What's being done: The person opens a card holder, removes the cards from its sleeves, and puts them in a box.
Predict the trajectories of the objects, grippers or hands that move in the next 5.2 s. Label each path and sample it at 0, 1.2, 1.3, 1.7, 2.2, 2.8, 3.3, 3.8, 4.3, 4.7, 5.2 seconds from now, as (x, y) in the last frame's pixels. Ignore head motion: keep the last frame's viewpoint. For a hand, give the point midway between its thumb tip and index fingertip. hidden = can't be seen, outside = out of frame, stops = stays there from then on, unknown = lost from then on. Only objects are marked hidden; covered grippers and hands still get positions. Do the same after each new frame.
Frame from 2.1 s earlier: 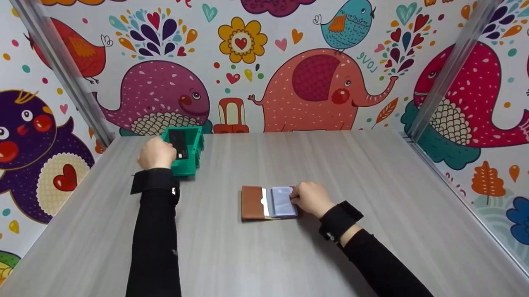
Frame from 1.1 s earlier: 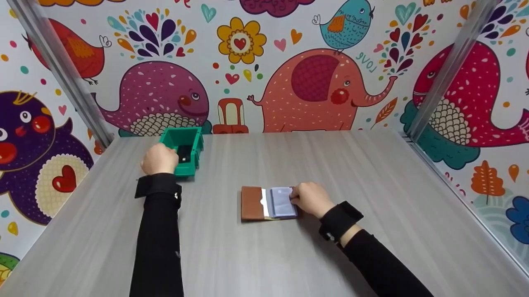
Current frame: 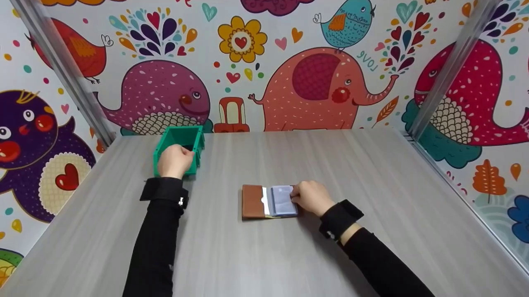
left hand: (190, 159) (236, 183) (237, 186) (245, 197) (245, 206) stops

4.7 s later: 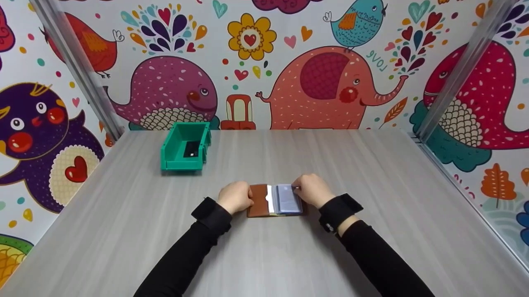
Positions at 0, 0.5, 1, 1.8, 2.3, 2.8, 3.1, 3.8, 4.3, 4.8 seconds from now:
left hand: (251, 205) (251, 206) (251, 205) (251, 205) (251, 205) (256, 201) (268, 199) (287, 204) (290, 210) (282, 210)

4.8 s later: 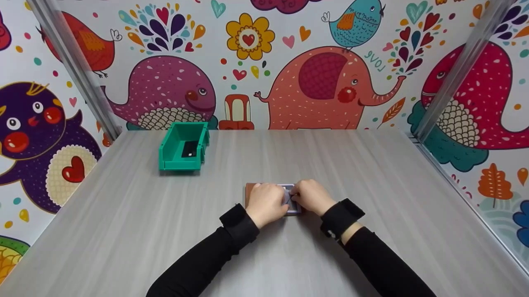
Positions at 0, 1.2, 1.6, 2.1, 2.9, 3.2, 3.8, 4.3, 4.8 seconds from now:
left hand: (281, 210) (273, 204) (267, 203) (260, 203) (248, 205) (246, 207) stops

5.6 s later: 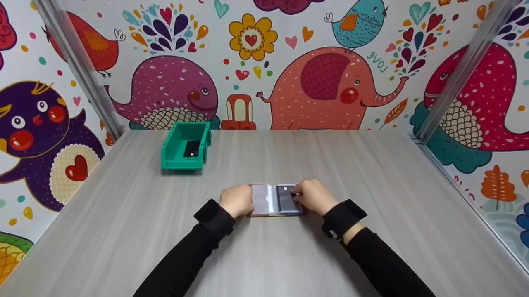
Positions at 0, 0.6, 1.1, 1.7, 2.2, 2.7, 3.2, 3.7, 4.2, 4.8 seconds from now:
left hand: (249, 209) (249, 208) (249, 209) (249, 208) (248, 208) (259, 202) (267, 200) (268, 201) (270, 202) (273, 203)

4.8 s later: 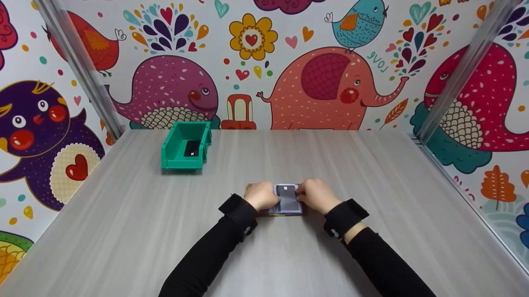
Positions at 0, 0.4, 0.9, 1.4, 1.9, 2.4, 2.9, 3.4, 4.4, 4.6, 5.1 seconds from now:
black chip card: (287, 198) (287, 198) (287, 198) (287, 198) (287, 198) (286, 198) (282, 198) (272, 196) (255, 188) (247, 185) (232, 178)
left hand: (273, 202) (276, 203) (277, 203) (276, 203) (276, 202) (275, 202) (271, 202) (262, 200) (242, 193) (234, 190) (218, 185)

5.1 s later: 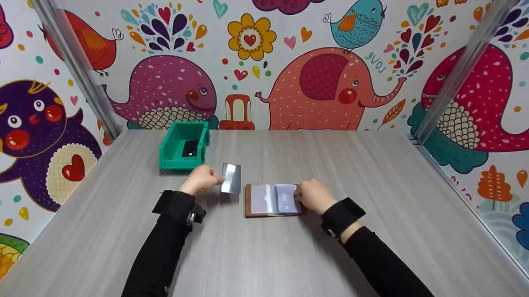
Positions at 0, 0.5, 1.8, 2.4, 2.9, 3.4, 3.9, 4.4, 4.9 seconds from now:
black chip card: (231, 178) (211, 160) (190, 147) stops
left hand: (216, 185) (198, 168) (179, 152) (182, 155) (189, 156) (206, 165) (232, 175) (247, 188) (251, 202)

